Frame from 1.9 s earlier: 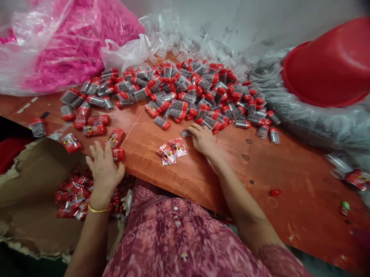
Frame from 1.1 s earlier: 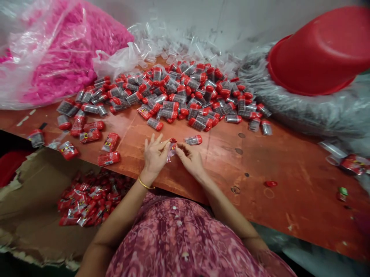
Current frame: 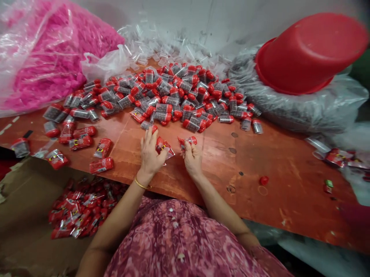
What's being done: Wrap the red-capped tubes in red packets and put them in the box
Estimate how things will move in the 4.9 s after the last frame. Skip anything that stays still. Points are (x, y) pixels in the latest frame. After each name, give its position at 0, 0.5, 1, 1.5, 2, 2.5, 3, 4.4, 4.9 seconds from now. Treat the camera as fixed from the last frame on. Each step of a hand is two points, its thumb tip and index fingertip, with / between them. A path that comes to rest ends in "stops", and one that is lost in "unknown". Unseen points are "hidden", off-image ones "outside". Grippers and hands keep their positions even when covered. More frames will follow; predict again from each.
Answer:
red-capped tube: (190, 142) (190, 142) (197, 153) (199, 157) (187, 168) (181, 162) hidden hidden hidden
red printed packet: (164, 147) (170, 148) (166, 150) (164, 152) (168, 157) (168, 150) (164, 149) (112, 152) (110, 149)
red-capped tube: (191, 125) (191, 125) (191, 125) (191, 125) (191, 125) (191, 125) (191, 125) (188, 126) (188, 146)
left hand: (167, 146)/(158, 129) (170, 143)/(169, 146) (165, 144)/(166, 149) (165, 145)/(165, 152) (172, 153)/(171, 155) (178, 156)/(173, 153) (178, 157)/(173, 153) (128, 157)/(126, 160) (160, 149)/(156, 142)
right hand: (185, 141)/(184, 153) (182, 142)/(175, 148) (191, 158)/(197, 145) (201, 162)/(196, 162) (191, 173)/(187, 174) (181, 166)/(178, 165) (174, 162)/(173, 163) (176, 134)/(181, 125) (186, 151)/(191, 141)

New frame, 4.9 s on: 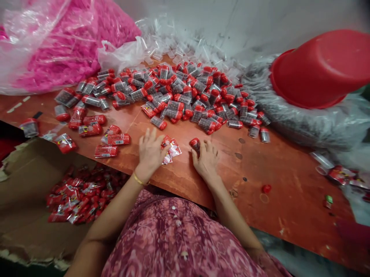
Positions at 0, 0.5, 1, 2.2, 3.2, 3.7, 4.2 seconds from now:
red-capped tube: (196, 145) (199, 145) (199, 145) (194, 165) (184, 160) hidden hidden
red printed packet: (173, 147) (175, 146) (177, 144) (175, 149) (175, 145) (174, 147) (181, 143)
left hand: (168, 145)/(164, 137) (174, 145)/(175, 142) (182, 145)/(180, 148) (179, 143)/(176, 148) (182, 144)/(181, 146) (189, 155)/(186, 151) (188, 152)/(187, 153)
right hand: (193, 150)/(198, 141) (179, 145)/(177, 145) (187, 143)/(187, 154) (199, 166)/(193, 171) (190, 159)/(182, 157) (185, 161)/(178, 160) (188, 159)/(182, 160)

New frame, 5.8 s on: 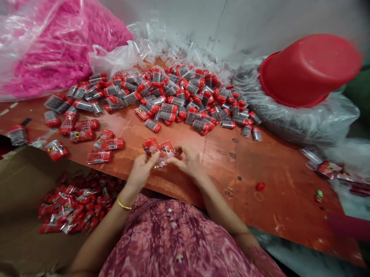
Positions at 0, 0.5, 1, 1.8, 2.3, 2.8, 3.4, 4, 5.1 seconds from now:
red printed packet: (153, 148) (102, 129) (101, 132) stops
red-capped tube: hidden (196, 148) (202, 148) (200, 149) (200, 149) (200, 149) (200, 149) (200, 149) (198, 159)
red printed packet: (168, 148) (168, 148) (168, 148) (168, 148) (165, 146) (161, 149) (172, 151) stops
left hand: (159, 152)/(161, 155) (120, 144)/(111, 129) (169, 150)/(170, 149) (162, 156)/(155, 144) (162, 152)/(157, 142) (165, 148)/(166, 145) (176, 156)/(172, 157) (176, 151)/(172, 152) (171, 150)/(169, 154)
right hand: (170, 154)/(174, 150) (202, 149)/(190, 146) (186, 156)/(181, 152) (167, 152)/(167, 145) (172, 147)/(169, 147) (168, 151)/(167, 143) (174, 156)/(173, 163) (188, 150)/(187, 156) (199, 164)/(200, 155)

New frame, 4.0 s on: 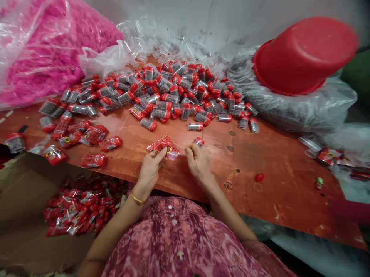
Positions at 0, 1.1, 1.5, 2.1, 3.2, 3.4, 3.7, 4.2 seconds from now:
red-capped tube: (197, 143) (196, 155) (188, 164) (182, 163) (176, 159) hidden hidden hidden
red printed packet: (170, 149) (168, 150) (169, 151) (167, 150) (167, 151) (171, 157) (173, 155) (173, 147)
left hand: (171, 147)/(168, 150) (166, 147)/(165, 151) (169, 147)/(168, 151) (171, 149)/(169, 149) (178, 156)/(171, 147) (182, 166)/(177, 146) (184, 165)/(181, 152) (183, 157)/(181, 156)
right hand: (184, 147)/(184, 152) (196, 159)/(197, 150) (191, 171)/(189, 158) (186, 169)/(183, 157) (180, 162)/(179, 148) (178, 158)/(176, 152) (186, 152)/(187, 153) (185, 160)/(184, 169)

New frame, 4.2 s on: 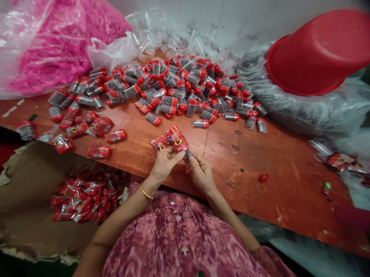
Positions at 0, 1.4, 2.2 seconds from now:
red printed packet: (178, 141) (174, 144) (170, 145)
right hand: (189, 156)/(188, 164) (180, 157)/(179, 162) (177, 159)/(185, 166)

